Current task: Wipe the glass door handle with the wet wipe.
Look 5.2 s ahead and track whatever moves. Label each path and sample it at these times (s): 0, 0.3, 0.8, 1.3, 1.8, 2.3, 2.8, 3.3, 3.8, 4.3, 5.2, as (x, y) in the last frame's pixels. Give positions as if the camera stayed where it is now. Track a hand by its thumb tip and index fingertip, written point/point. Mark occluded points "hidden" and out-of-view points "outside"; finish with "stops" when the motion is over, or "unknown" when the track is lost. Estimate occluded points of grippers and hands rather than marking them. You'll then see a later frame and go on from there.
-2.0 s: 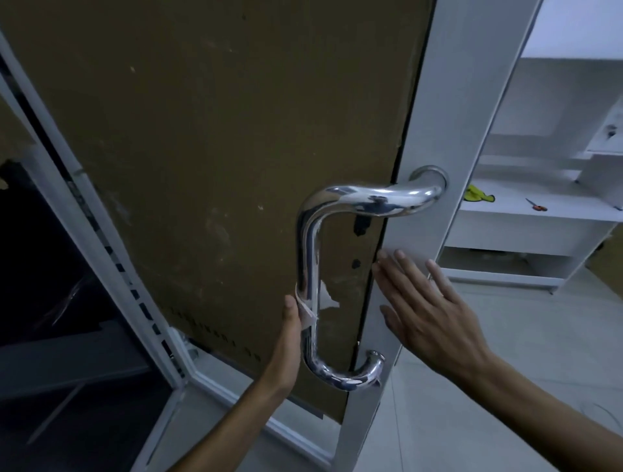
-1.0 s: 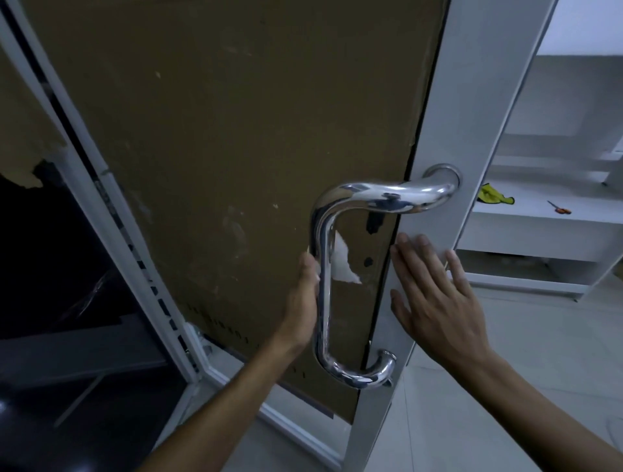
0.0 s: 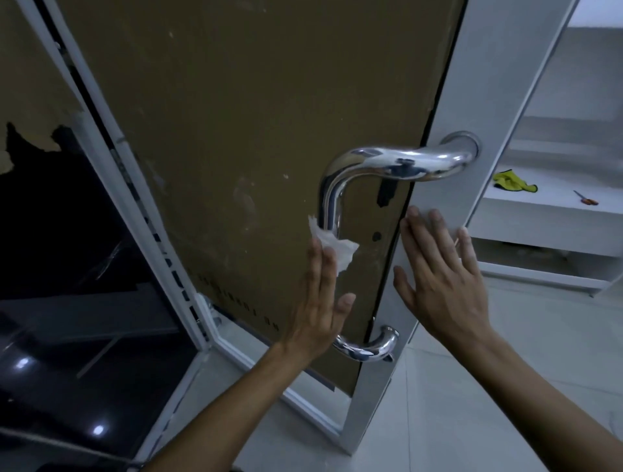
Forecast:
white wet wipe: (335, 248) (330, 270) (332, 297) (324, 290) (325, 291) (325, 306) (315, 302) (326, 344) (331, 286) (318, 283) (331, 305)
left hand: (353, 291)/(326, 244) (332, 312)/(337, 276) (333, 330)/(323, 288) (298, 314)/(316, 287) (285, 302)/(302, 286) (295, 304)/(310, 288) (289, 299)/(309, 289) (295, 298)/(319, 295) (280, 291)/(299, 287) (299, 312)/(312, 291) (314, 292)/(339, 290)
right hand: (401, 262)/(413, 214) (402, 261)/(414, 215) (345, 329)/(343, 293) (322, 316)/(333, 288) (327, 298)/(316, 293) (312, 306)/(323, 280) (314, 332)/(312, 298) (325, 400)/(339, 337) (316, 311)/(338, 265) (321, 290)/(333, 286) (352, 315)/(347, 299)

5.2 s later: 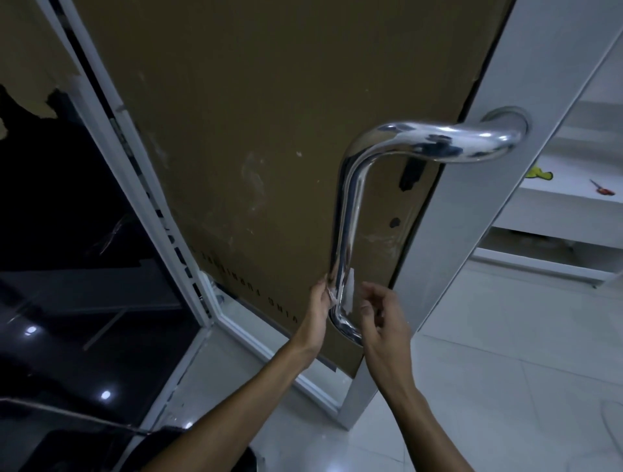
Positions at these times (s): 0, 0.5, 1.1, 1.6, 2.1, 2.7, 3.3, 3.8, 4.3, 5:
white wet wipe: (343, 292) (348, 324) (346, 288) (343, 266) (350, 286) (340, 321) (338, 278) (346, 247) (339, 277) (341, 248)
left hand: (325, 278)/(351, 277) (371, 335)/(345, 315) (318, 278)/(341, 264) (341, 275)/(339, 239) (318, 264)/(352, 268) (325, 311)/(343, 299) (328, 301)/(332, 273) (282, 280)/(305, 262) (268, 279)/(293, 267) (271, 265)/(300, 258)
right hand: (364, 303)/(360, 287) (373, 309)/(362, 296) (362, 331)/(358, 309) (360, 339)/(348, 324) (365, 340)/(352, 332) (357, 339)/(351, 327) (336, 298)/(345, 267) (342, 243)/(330, 243) (348, 271)/(344, 257) (326, 232)/(351, 217)

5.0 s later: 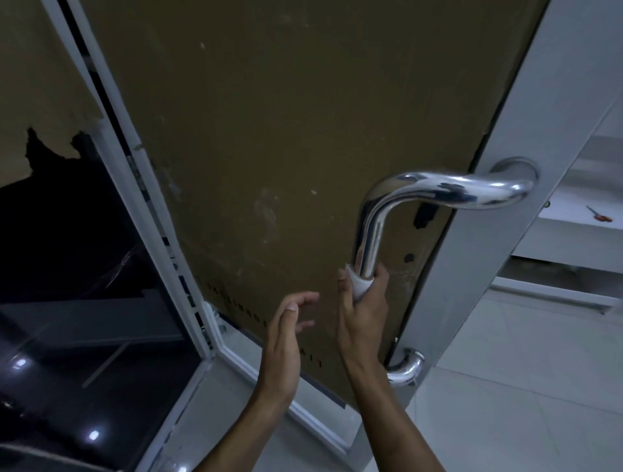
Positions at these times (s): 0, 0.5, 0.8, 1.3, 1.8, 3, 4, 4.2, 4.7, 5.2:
white wet wipe: (358, 284) (361, 269) (353, 314) (356, 310) (357, 317) (348, 349) (355, 360) (353, 356) (358, 366) (361, 369)
left hand: (291, 303)/(319, 295) (296, 304)/(323, 298) (298, 309)/(324, 303) (322, 326)/(335, 306) (355, 313)/(347, 286) (324, 348)/(350, 344) (321, 343)/(342, 340) stops
right hand: (344, 270)/(366, 253) (337, 260)/(337, 249) (335, 314)/(337, 308) (347, 293)/(352, 278) (384, 298)/(369, 275) (337, 361)/(358, 332) (369, 381)/(364, 353) (363, 373)/(364, 360) (356, 364)/(360, 357) (354, 371)/(357, 363)

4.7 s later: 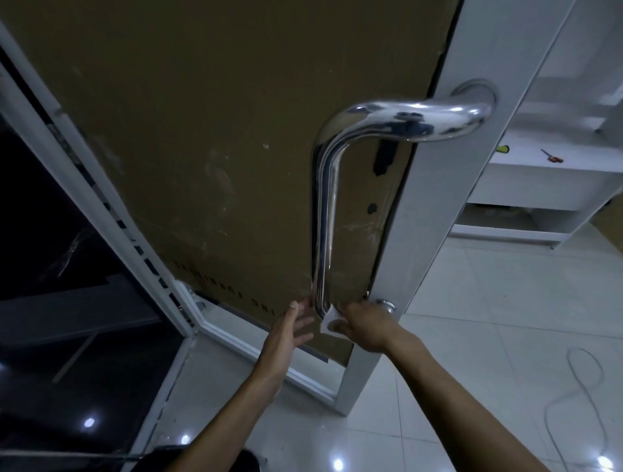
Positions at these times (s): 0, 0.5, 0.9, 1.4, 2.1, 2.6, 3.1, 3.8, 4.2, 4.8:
white wet wipe: (332, 321) (335, 324) (344, 326) (327, 315) (321, 310) (325, 324) (320, 333) (340, 329) (355, 319) (329, 314)
left hand: (293, 301)/(314, 299) (293, 301)/(313, 300) (290, 301)/(312, 299) (292, 320)/(311, 322) (308, 305)/(334, 301) (304, 285)/(336, 297) (298, 309)/(336, 315) (301, 297)/(337, 315) (329, 315)/(342, 320) (296, 313)/(317, 317)
right hand: (330, 320)/(333, 313) (328, 326)/(331, 319) (348, 335)/(351, 317) (326, 332)/(336, 317) (314, 308)/(317, 312) (338, 318)/(333, 295) (340, 346)/(330, 330) (356, 336)/(354, 330) (377, 324)/(375, 319) (357, 331)/(346, 320)

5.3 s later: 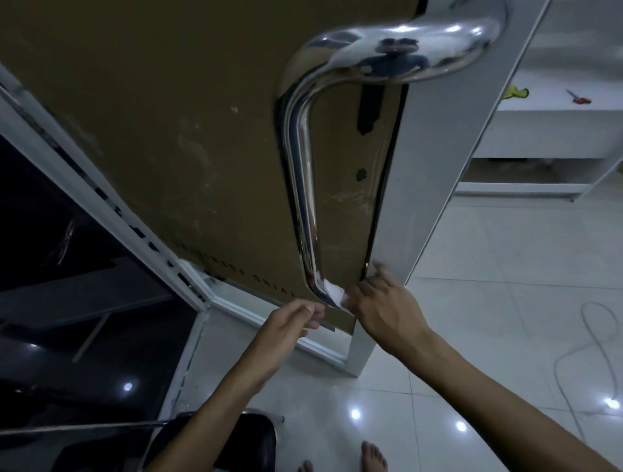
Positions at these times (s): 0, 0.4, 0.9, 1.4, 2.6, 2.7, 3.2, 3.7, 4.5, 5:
white wet wipe: (335, 295) (375, 289) (388, 290) (371, 295) (377, 294) (380, 288) (381, 291) (380, 291) (370, 308) (375, 313)
left hand: (306, 305)/(325, 308) (369, 313)/(378, 286) (391, 299)/(381, 286) (367, 316)/(354, 307) (397, 313)/(361, 296) (406, 291)/(373, 293) (376, 304)/(376, 290) (365, 306)/(367, 303) (354, 319)/(365, 310) (339, 316)/(348, 310)
right hand: (351, 302)/(358, 303) (396, 310)/(381, 290) (405, 319)/(393, 300) (405, 321)/(390, 307) (402, 319)/(392, 306) (406, 319)/(394, 307) (406, 316)/(395, 296) (378, 317)/(389, 296) (389, 296)/(366, 291) (387, 302)/(376, 293)

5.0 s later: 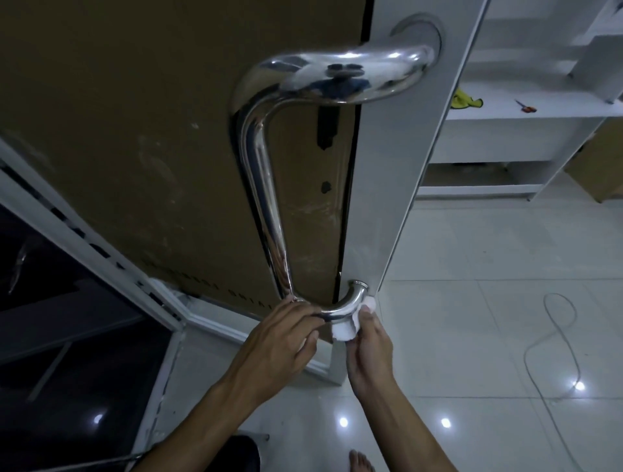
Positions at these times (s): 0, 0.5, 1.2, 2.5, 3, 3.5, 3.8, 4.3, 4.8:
white wet wipe: (350, 322) (332, 303) hidden (313, 300) (285, 255) (288, 275) (270, 252) (273, 264) (271, 277)
left hand: (313, 329)/(323, 322) (305, 334)/(316, 330) (278, 326)/(291, 320) (256, 301)/(275, 295) (238, 297)/(260, 292) (228, 284)/(249, 278) (226, 275)/(247, 266) (245, 295)/(264, 277) (254, 300)/(247, 262)
right hand: (361, 310)/(350, 302) (333, 301)/(331, 299) (340, 309)/(347, 316) (312, 320)/(302, 299) (292, 239)/(270, 243) (288, 273)/(289, 255) (265, 250)/(279, 246) (264, 264)/(279, 262) (295, 283)/(285, 255)

